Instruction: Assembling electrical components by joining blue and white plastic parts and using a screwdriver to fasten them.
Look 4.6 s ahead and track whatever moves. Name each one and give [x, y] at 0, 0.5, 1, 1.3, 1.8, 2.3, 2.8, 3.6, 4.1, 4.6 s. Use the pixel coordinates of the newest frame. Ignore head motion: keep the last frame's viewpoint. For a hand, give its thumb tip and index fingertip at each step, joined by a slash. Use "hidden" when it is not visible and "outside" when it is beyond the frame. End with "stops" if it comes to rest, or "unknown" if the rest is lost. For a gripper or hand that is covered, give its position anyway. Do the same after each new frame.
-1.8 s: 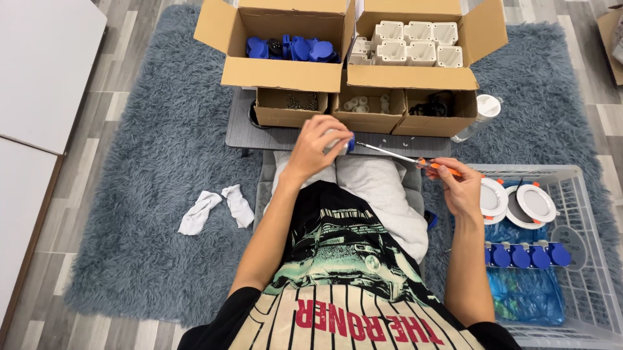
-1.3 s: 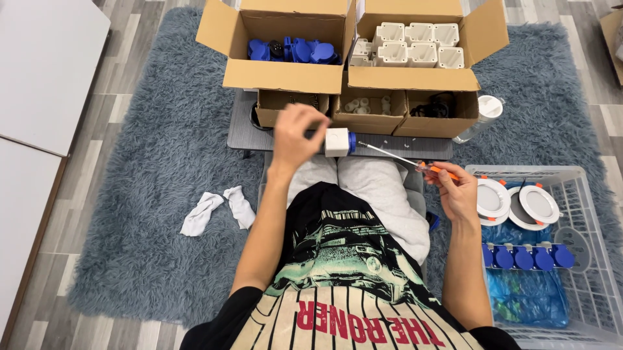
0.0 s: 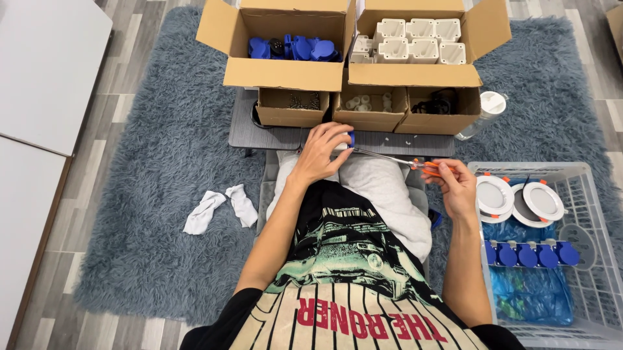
orange-handled screwdriver: [407, 162] [407, 160] [405, 160] [406, 159] [405, 157] [405, 158] [405, 159] [409, 161] [358, 187] [352, 192]
left hand: [352, 150]/[350, 144] [351, 150]/[350, 143] [351, 149]/[351, 142] [351, 149]/[351, 144] [350, 150]/[351, 145] [347, 152]/[350, 145] [347, 153]/[350, 144] [342, 133]/[346, 131] [321, 116]/[320, 117] [343, 159]/[355, 138]
right hand: [445, 164]/[436, 159] [441, 161]/[434, 156] [443, 159]/[435, 155] [441, 153]/[428, 156] [423, 169]/[429, 156] [426, 164]/[431, 151] [429, 159]/[426, 155] [438, 163]/[432, 159] [379, 188]/[376, 182] [364, 195]/[361, 190]

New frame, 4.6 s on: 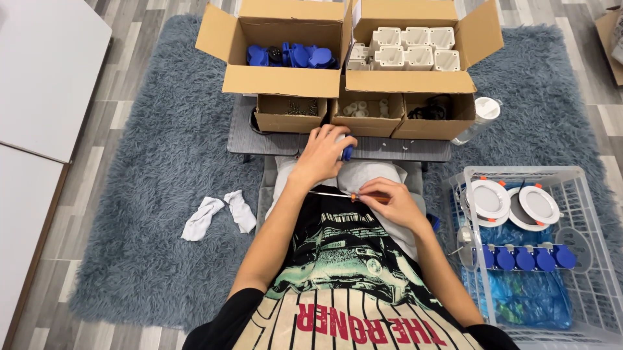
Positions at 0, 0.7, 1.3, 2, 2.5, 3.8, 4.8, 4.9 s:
orange-handled screwdriver: [350, 196] [348, 196] [355, 197] [352, 198] [352, 198] [378, 192] [376, 197] [373, 201]
blue socket cover with black core: [348, 150] [340, 145] [344, 175] [352, 176] [332, 166] [311, 169] stops
black rubber gasket: hidden hidden [352, 174] [365, 168] [452, 108] hidden hidden hidden
left hand: [340, 165]/[353, 143] [344, 161]/[348, 137] [355, 190]/[345, 167] [362, 191]/[352, 170] [343, 180]/[326, 158] [316, 159]/[322, 158] [325, 160]/[323, 166] [326, 158]/[324, 165]
right hand: [362, 200]/[359, 195] [358, 195]/[356, 195] [364, 200]/[366, 191] [376, 160]/[371, 162] [454, 110]/[447, 104] [390, 205]/[389, 196] [387, 206]/[384, 200] [386, 208]/[378, 206]

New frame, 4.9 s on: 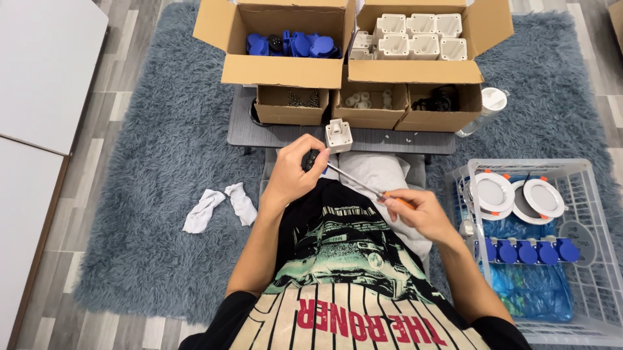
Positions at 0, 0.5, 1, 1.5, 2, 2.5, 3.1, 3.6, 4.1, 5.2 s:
orange-handled screwdriver: [376, 193] [364, 191] [365, 187] [356, 191] [359, 189] [364, 189] [366, 190] [365, 192] [363, 200] [365, 192]
blue socket cover with black core: [312, 160] [306, 153] [306, 152] [305, 152] [304, 149] stops
left hand: [328, 149]/[325, 157] [319, 143]/[315, 156] [319, 139]/[316, 150] [319, 139]/[316, 151] [319, 136]/[317, 145] [325, 139]/[322, 151] [325, 140]/[319, 149] [329, 138]/[322, 151] [330, 139]/[324, 151] [324, 137]/[319, 150]
right hand: [389, 200]/[381, 198] [372, 202]/[370, 191] [369, 197]/[371, 186] [371, 201]/[361, 201] [371, 202]/[364, 202] [372, 201]/[371, 189] [373, 200]/[372, 190] [378, 196]/[370, 209] [377, 200]/[361, 214] [373, 205]/[371, 194]

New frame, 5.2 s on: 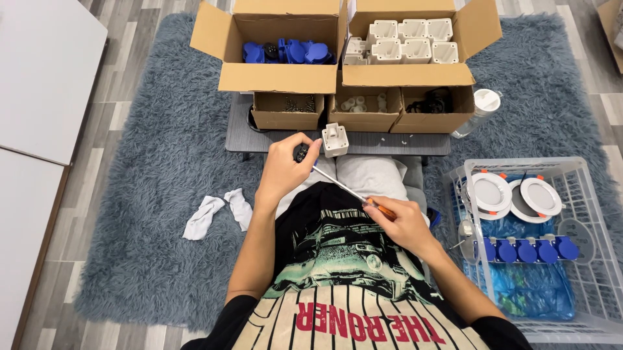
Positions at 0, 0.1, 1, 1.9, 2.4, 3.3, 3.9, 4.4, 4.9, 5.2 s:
blue socket cover with black core: [303, 154] [303, 154] [285, 144] [339, 165] [348, 183] [347, 188] [348, 170] [356, 171] [324, 156] [327, 160]
left hand: [319, 144]/[314, 156] [319, 144]/[314, 157] [303, 135]/[298, 137] [338, 153]/[354, 150] [338, 154]/[356, 173] [340, 165]/[360, 180] [361, 186]/[359, 153] [360, 197]/[356, 150] [324, 171]/[323, 146] [326, 175]/[326, 149]
right hand: [370, 209]/[367, 198] [368, 208]/[366, 196] [364, 199]/[358, 191] [343, 191]/[355, 152] [338, 203]/[346, 164] [336, 201]/[350, 168] [357, 190]/[365, 155] [359, 178]/[364, 157] [296, 315]/[285, 306] [279, 328]/[265, 328]

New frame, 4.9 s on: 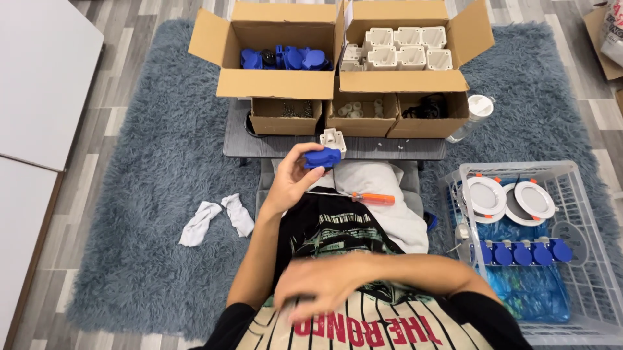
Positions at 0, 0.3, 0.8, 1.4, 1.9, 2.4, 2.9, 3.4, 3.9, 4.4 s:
blue socket cover with black core: [322, 158] [325, 162] [328, 168] [332, 170] [312, 165] [324, 173] [310, 193] stops
left hand: [322, 174]/[321, 149] [324, 178]/[324, 152] [328, 184]/[328, 158] [330, 187]/[332, 161] [328, 183]/[317, 148] [331, 185]/[331, 156] [336, 348]/outside outside outside outside
right hand: [294, 318]/[283, 309] [278, 332]/[263, 332] [287, 342]/[267, 338] [302, 343]/[272, 337] [314, 209]/[308, 194] [330, 177]/[328, 162] [309, 195]/[303, 183] [306, 195]/[302, 184] stops

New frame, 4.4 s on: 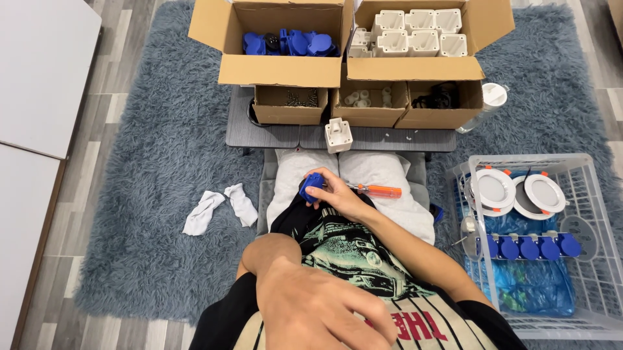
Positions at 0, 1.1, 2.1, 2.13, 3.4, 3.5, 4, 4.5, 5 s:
blue socket cover with black core: [311, 187] [347, 162] [344, 163] [342, 162] [305, 21] [324, 31] stops
left hand: outside [339, 152]/[354, 144] [344, 162]/[351, 148] [345, 164]/[350, 146] [321, 52]/[313, 31] [329, 87]/[323, 69] [341, 154]/[325, 124] [352, 156]/[331, 123] [355, 159]/[340, 127]
right hand: [308, 189]/[306, 176] [336, 174]/[348, 137] [333, 176]/[351, 143] [333, 176]/[352, 142] [352, 167]/[339, 162] [357, 166]/[346, 163] [374, 152]/[388, 135] [376, 153]/[377, 152] [362, 149]/[364, 149]

